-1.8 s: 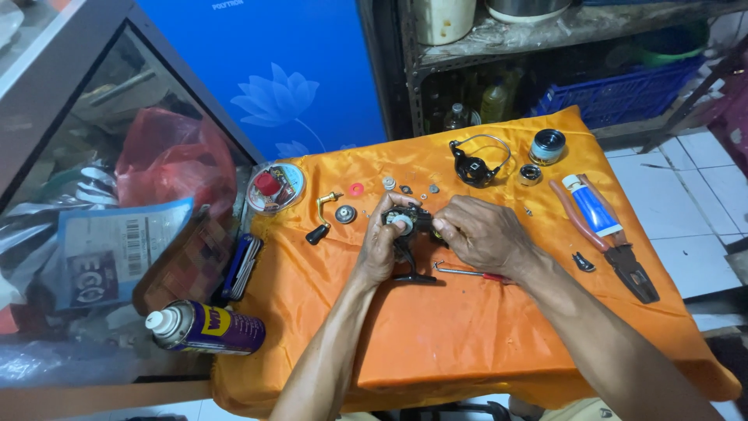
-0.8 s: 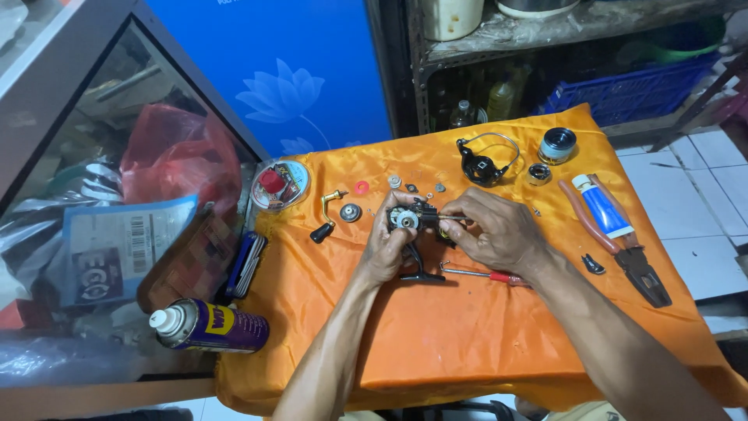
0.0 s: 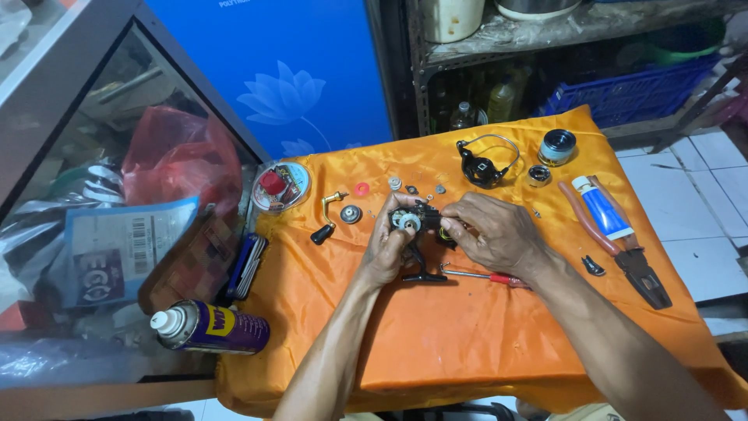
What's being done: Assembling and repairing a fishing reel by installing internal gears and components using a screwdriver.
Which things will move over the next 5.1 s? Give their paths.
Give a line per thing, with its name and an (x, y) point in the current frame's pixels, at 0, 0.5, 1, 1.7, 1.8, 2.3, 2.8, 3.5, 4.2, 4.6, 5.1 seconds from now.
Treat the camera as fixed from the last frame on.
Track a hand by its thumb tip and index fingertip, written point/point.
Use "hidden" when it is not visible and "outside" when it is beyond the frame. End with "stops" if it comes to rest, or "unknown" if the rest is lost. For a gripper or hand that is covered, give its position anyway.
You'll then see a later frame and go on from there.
left hand: (410, 229)/(422, 199) (411, 227)/(423, 200) (412, 231)/(422, 203) (412, 233)/(423, 201) (413, 233)/(425, 203) (414, 237)/(424, 203) (411, 235)/(422, 202) (396, 225)/(422, 202) (390, 221)/(422, 200) (389, 222)/(422, 201) (395, 223)/(423, 201)
right hand: (446, 220)/(439, 217) (446, 218)/(449, 229) (442, 223)/(441, 217) (444, 222)/(443, 222) (445, 221)/(444, 227) (447, 219)/(453, 232) (448, 221)/(453, 234) (445, 222)/(445, 230) (444, 223)/(444, 224) (441, 223)/(444, 220) (445, 220)/(448, 229)

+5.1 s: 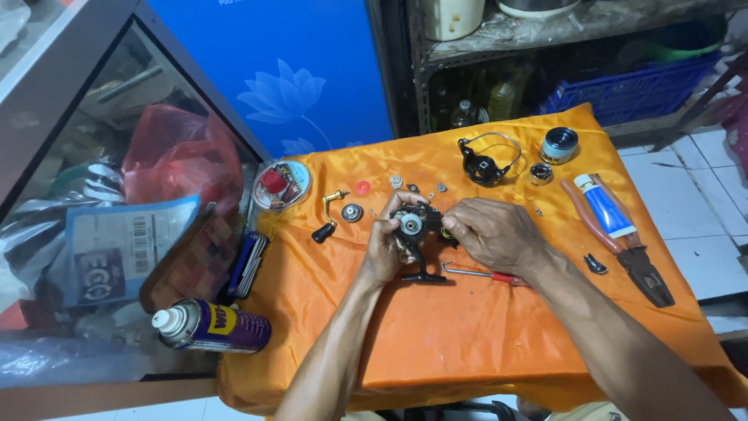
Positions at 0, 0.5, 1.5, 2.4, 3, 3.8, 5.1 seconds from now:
black fishing reel body: (414, 227) (413, 226) (408, 227) (408, 227) (409, 228) (407, 231) (382, 204)
left hand: (398, 221)/(426, 200) (397, 219)/(423, 199) (384, 203)/(415, 200) (385, 200)/(416, 200) (386, 200)/(418, 201) (390, 204)/(418, 206) (360, 203)/(389, 171)
right hand: (448, 218)/(450, 228) (446, 218)/(452, 230) (442, 224)/(442, 226) (441, 227)/(439, 224) (443, 224)/(442, 231) (440, 231)/(441, 231) (454, 217)/(449, 187)

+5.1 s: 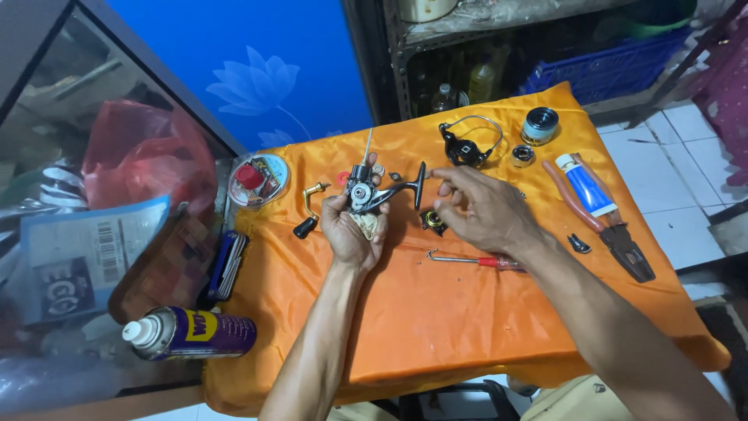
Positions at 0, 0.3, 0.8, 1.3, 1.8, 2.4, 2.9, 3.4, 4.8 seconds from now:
black fishing reel body: (365, 193) (366, 189) (371, 190) (372, 188) (376, 193) (382, 196) (376, 200) (376, 202) (363, 205)
small stained white rag: (368, 225) (369, 222) (374, 221) (376, 218) (386, 219) (389, 220) (388, 219) hidden (380, 227)
left hand: (342, 193)/(370, 159) (346, 196)/(362, 158) (344, 194)/(368, 158) (350, 195)/(373, 158) (355, 200)/(375, 163) (365, 202)/(381, 166) (351, 195)/(368, 174) (337, 184)/(374, 165) (328, 185)/(371, 176)
right hand: (439, 203)/(432, 172) (435, 235)/(429, 206) (432, 238)/(429, 209) (405, 237)/(383, 223) (400, 227)/(392, 213) (392, 222)/(393, 214) (397, 232)/(381, 220) (430, 199)/(432, 169) (440, 215)/(431, 203)

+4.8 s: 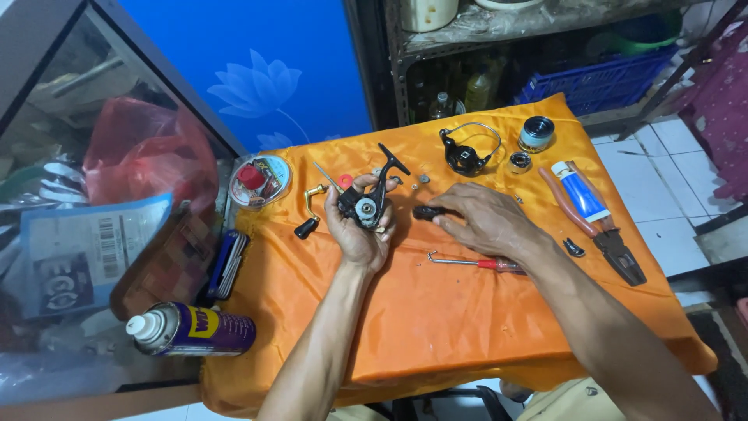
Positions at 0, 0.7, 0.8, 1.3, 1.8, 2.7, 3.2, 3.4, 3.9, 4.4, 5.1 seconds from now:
black fishing reel body: (365, 207) (364, 205) (362, 205) (392, 213) (378, 211) (383, 210) (382, 215) (384, 213) (388, 212) (398, 208) (396, 210)
black reel side cover with gold ring: (428, 213) (422, 215) (424, 212) (408, 197) (387, 212) (390, 213) (390, 220) (391, 217) (393, 216) (404, 207) (401, 212)
small stained white rag: (381, 229) (394, 234) (396, 235) (405, 239) hidden hidden hidden hidden hidden (409, 233) (406, 237)
left hand: (331, 187)/(373, 179) (330, 187)/(373, 177) (328, 188)/(372, 177) (363, 192)/(406, 182) (357, 193)/(401, 179) (360, 195)/(406, 176) (360, 199)/(405, 183) (362, 199)/(409, 182) (371, 194)/(416, 182) (378, 186)/(429, 184) (376, 185)/(419, 188)
right hand: (440, 218)/(431, 207) (416, 226)/(409, 208) (415, 221)/(406, 197) (403, 209)/(402, 177) (397, 232)/(382, 223) (394, 225)/(402, 196) (387, 233)/(388, 207) (392, 229)/(395, 201) (396, 219)/(398, 197) (401, 207)/(405, 198) (393, 236)/(394, 204)

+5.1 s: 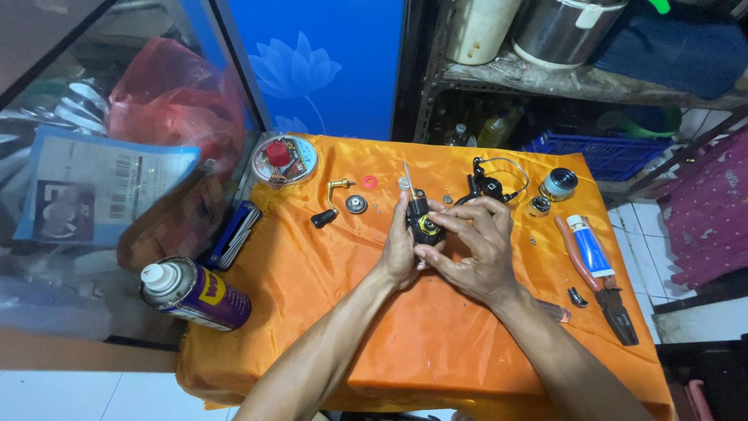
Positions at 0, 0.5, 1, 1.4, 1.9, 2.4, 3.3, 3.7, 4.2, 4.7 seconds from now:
black fishing reel body: (423, 222) (424, 222) (433, 225) (442, 222) (449, 216) (449, 219) (447, 215) (444, 217) (421, 230) (431, 232)
black reel side cover with gold ring: (428, 226) (426, 224) (436, 222) (444, 215) (454, 209) (455, 211) (456, 208) (451, 209) (419, 222) (432, 223)
left hand: (405, 193)/(444, 207) (395, 190)/(444, 205) (415, 197)/(455, 198) (417, 206)/(457, 216) (437, 214)/(455, 210) (445, 219)/(456, 212) (432, 215)/(448, 195) (425, 209)/(444, 201) (408, 203)/(438, 214) (429, 208)/(452, 227)
right hand: (419, 246)/(430, 216) (444, 227)/(493, 174) (438, 243)/(461, 191) (439, 238)/(446, 212) (446, 232)/(460, 210) (451, 236)/(456, 213) (453, 231)/(466, 213) (449, 232)/(460, 215) (441, 239)/(450, 214) (445, 243)/(444, 229)

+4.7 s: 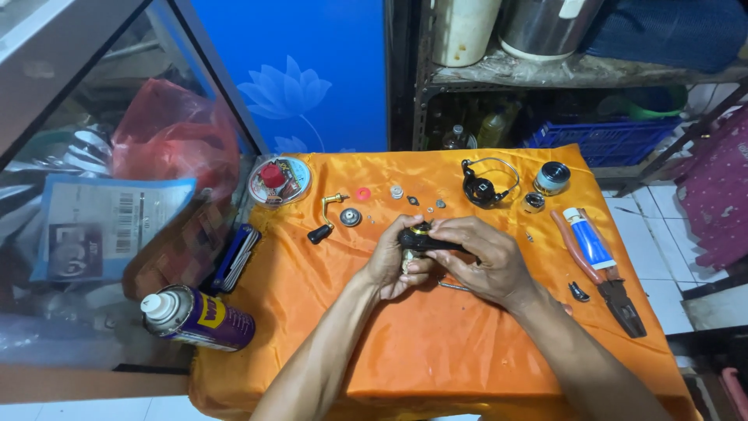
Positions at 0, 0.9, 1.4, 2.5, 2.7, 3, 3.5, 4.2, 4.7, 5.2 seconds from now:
black fishing reel body: (420, 239) (427, 236) (437, 219) (445, 221) (446, 225) (447, 231) (439, 228) (431, 229) (427, 232) (418, 227)
black reel side cover with gold ring: (420, 230) (427, 228) (430, 222) (451, 230) (453, 232) (446, 232) (435, 231) (432, 222) (430, 224) (424, 222)
small stained white rag: (409, 262) (413, 259) (417, 252) (418, 249) hidden hidden hidden hidden hidden hidden
left hand: (418, 215)/(443, 231) (423, 215)/(456, 218) (423, 214)/(439, 189) (448, 238)/(439, 205) (452, 242)/(442, 210) (451, 241)/(440, 206) (421, 211)/(426, 216) (404, 207)/(432, 212) (398, 213)/(427, 220) (382, 208)/(425, 209)
right hand: (431, 249)/(427, 235) (438, 247)/(458, 212) (455, 227)/(456, 208) (460, 236)/(464, 210) (467, 240)/(468, 219) (457, 237)/(460, 215) (434, 251)/(447, 206) (438, 243)/(446, 209) (436, 248)/(441, 229) (431, 246)/(436, 230)

